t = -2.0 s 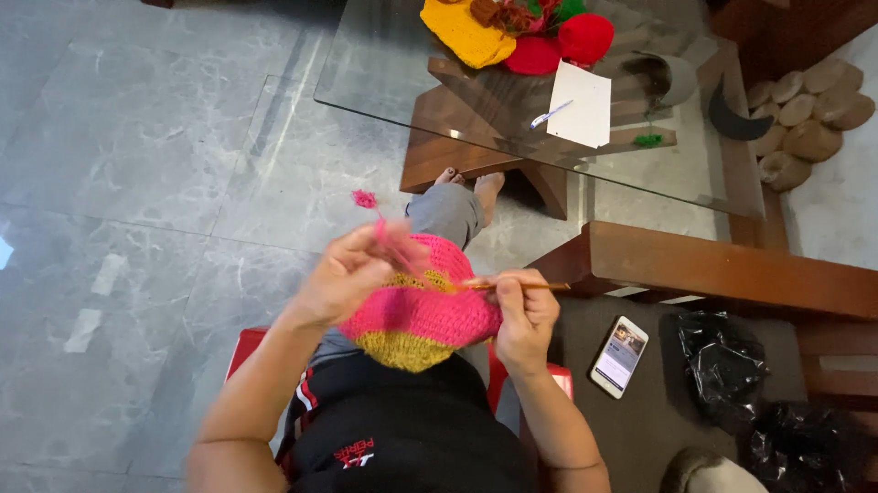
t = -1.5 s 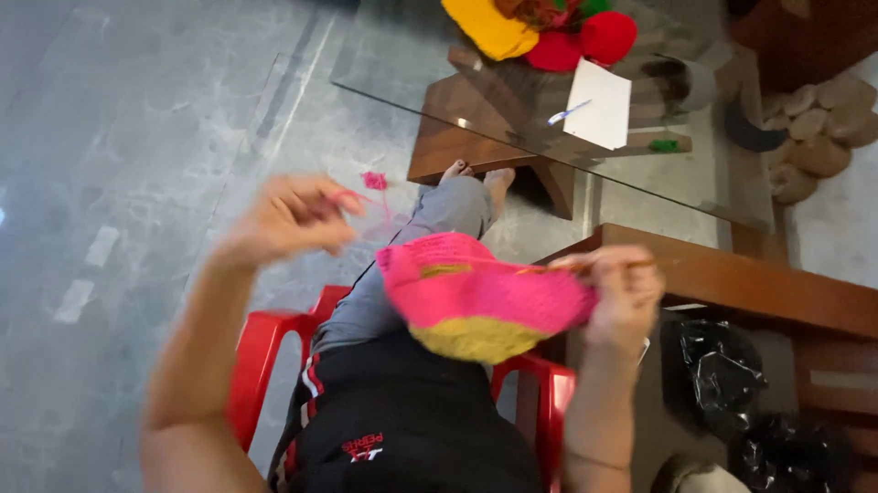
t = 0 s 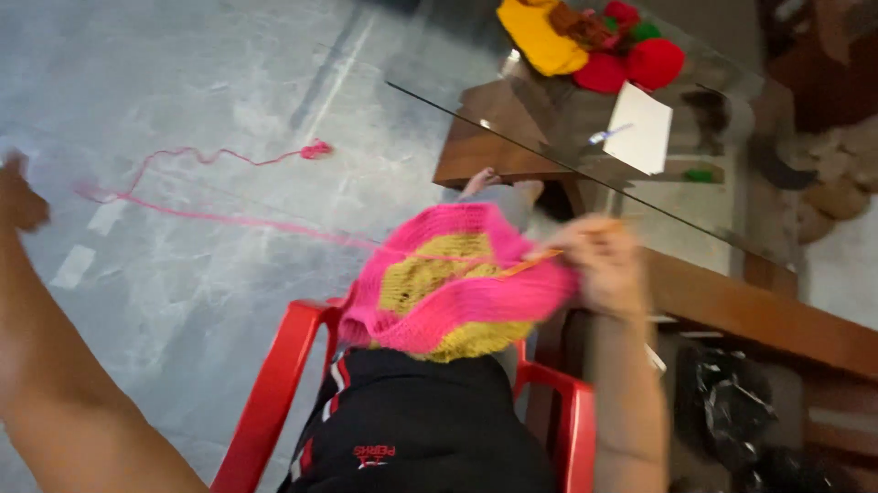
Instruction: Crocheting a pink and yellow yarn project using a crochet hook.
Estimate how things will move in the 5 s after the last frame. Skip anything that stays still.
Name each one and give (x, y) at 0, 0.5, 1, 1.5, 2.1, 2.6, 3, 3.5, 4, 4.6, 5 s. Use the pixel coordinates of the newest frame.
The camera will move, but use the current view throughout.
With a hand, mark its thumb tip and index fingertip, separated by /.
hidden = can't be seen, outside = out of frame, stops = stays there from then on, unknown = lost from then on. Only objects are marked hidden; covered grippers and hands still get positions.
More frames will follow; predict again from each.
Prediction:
pink and yellow crochet piece: (446, 285) (414, 295) (435, 299) (420, 304) (422, 306) (432, 321) (433, 319) (421, 325) (416, 318) (403, 318) (402, 319)
orange crochet hook: (560, 249) (533, 259) (595, 285) (544, 263) (542, 268) (543, 281) (537, 290) (518, 298) (520, 293) (507, 283) (513, 286)
right hand: (565, 227)/(550, 240) (533, 246)/(525, 253) (605, 267)/(589, 273) (548, 250)/(538, 257) (548, 253)/(536, 261) (548, 267)/(534, 273) (540, 277)/(525, 283) (523, 284)/(510, 291) (520, 283)/(507, 288) (531, 277)/(511, 278) (538, 273)/(520, 280)

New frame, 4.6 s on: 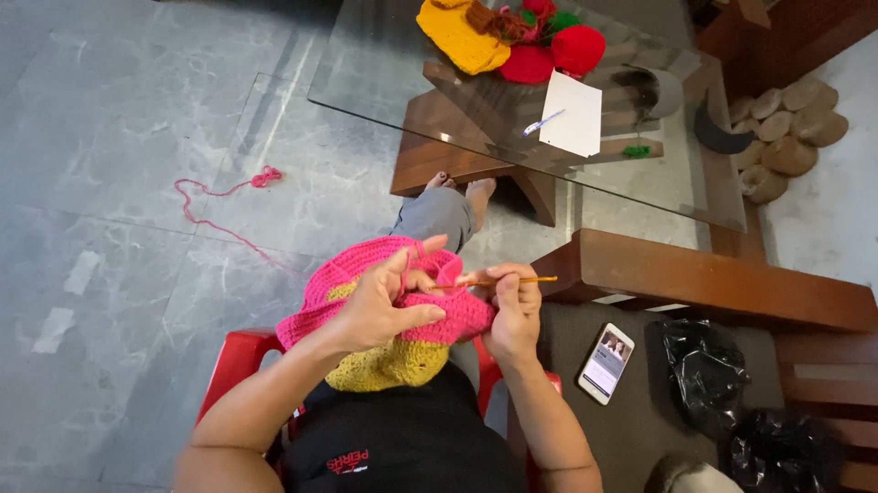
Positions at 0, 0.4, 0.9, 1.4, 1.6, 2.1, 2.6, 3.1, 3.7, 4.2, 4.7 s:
orange crochet hook: (494, 282) (500, 284) (460, 332) (504, 318) (498, 297) (487, 299) (472, 317) (485, 321) (471, 318) (484, 330) (499, 321)
left hand: (443, 321)/(438, 238) (438, 317)/(445, 246) (444, 308)/(435, 240) (431, 305)/(436, 256) (441, 309)/(444, 259) (442, 317)/(451, 252) (442, 305)/(394, 222) (433, 315)/(420, 226) (446, 315)/(429, 239) (429, 313)/(435, 242) (409, 309)/(435, 263)
right hand: (517, 276)/(498, 277) (525, 272)/(507, 279) (446, 324)/(449, 316) (516, 318)/(496, 314) (514, 292)/(490, 299) (487, 297)/(474, 300) (455, 311)/(453, 300) (486, 325)/(475, 310) (467, 322)/(459, 323) (482, 336)/(473, 317) (510, 319)/(493, 317)

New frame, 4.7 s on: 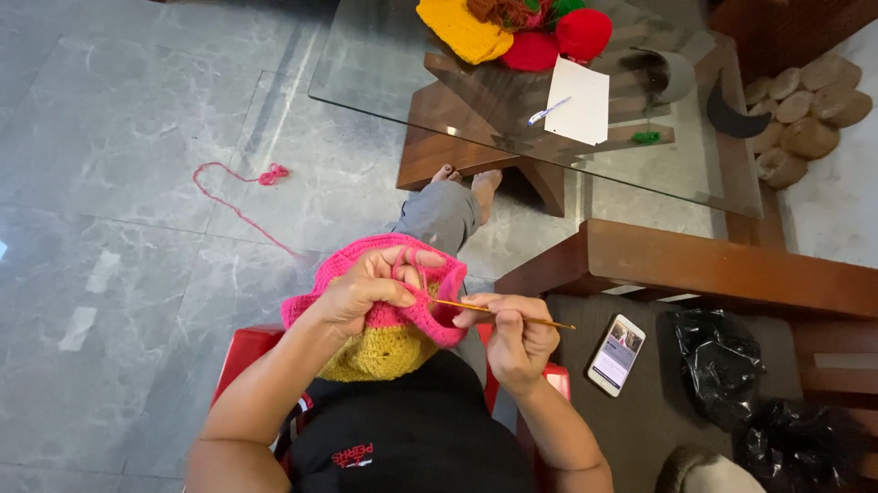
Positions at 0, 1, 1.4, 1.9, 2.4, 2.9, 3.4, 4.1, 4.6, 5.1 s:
pink and yellow crochet piece: (381, 315) (383, 309) (402, 308) (392, 309) stops
orange crochet hook: (501, 314) (486, 284) (502, 277) (498, 302) (495, 281) (501, 279) (458, 306) (483, 303) (472, 306) (513, 309)
left hand: (411, 302)/(436, 256) (450, 311)/(445, 245) (413, 260)/(400, 290) (445, 312)/(433, 222) (445, 312)/(438, 229) (437, 308)/(439, 237) (446, 301)/(441, 238) (454, 310)/(451, 253) (442, 295)/(437, 243) (436, 299)/(436, 272)
right hand: (512, 312)/(495, 310) (502, 276)/(484, 282) (518, 266)/(503, 277) (497, 295)/(485, 307) (510, 277)/(487, 276) (529, 268)/(509, 276) (444, 317)/(448, 306) (483, 305)/(470, 297) (466, 313)/(462, 299) (517, 307)/(496, 307)

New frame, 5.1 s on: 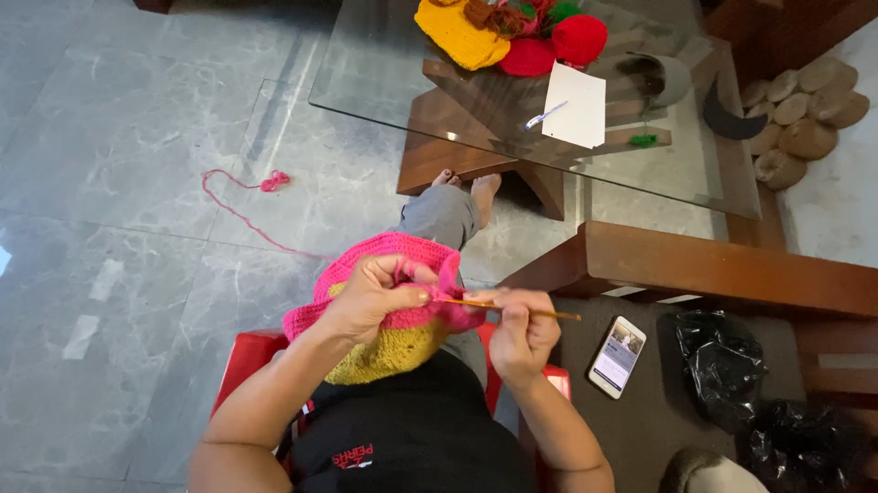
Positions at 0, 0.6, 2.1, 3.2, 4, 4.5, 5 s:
pink and yellow crochet piece: (387, 312) (405, 310) (387, 310) (386, 310) (397, 311) stops
orange crochet hook: (510, 308) (500, 285) (488, 322) (499, 295) (506, 292) (501, 289) (507, 294)
left hand: (435, 300)/(435, 274) (423, 277)/(415, 280) (439, 305)/(437, 240) (443, 308)/(443, 251) (444, 312)/(425, 215) (442, 313)/(433, 227) (436, 306)/(433, 234)
right hand: (514, 307)/(494, 307) (512, 268)/(501, 282) (486, 326)/(478, 312) (508, 291)/(491, 296) (512, 286)/(502, 296) (510, 285)/(490, 287) (520, 283)/(503, 291)

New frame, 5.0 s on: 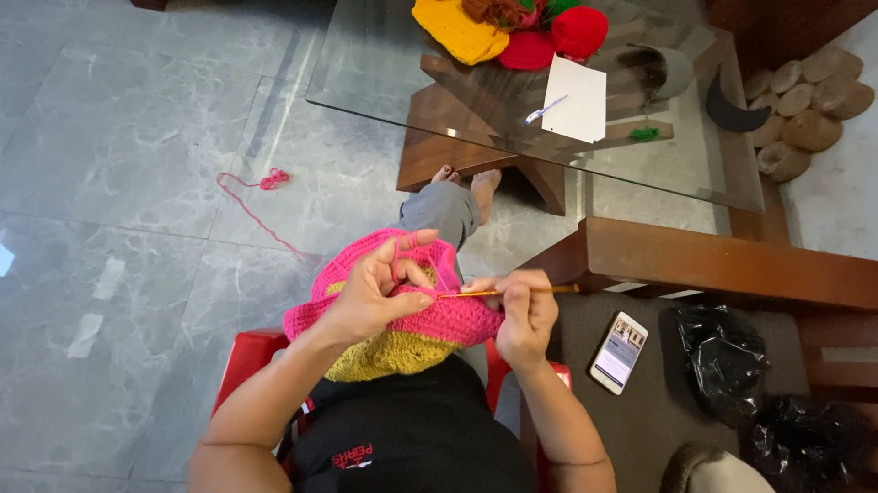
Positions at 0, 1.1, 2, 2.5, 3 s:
orange crochet hook: (506, 292) (483, 301) (515, 309) (471, 322) (493, 318)
left hand: (435, 305)/(431, 231) (446, 301)/(437, 236) (432, 301)/(429, 265) (446, 307)/(397, 223) (425, 304)/(413, 211)
right hand: (519, 281)/(502, 289) (486, 310)/(475, 300) (529, 309)/(505, 306) (454, 312)/(454, 301) (497, 324)/(481, 309)

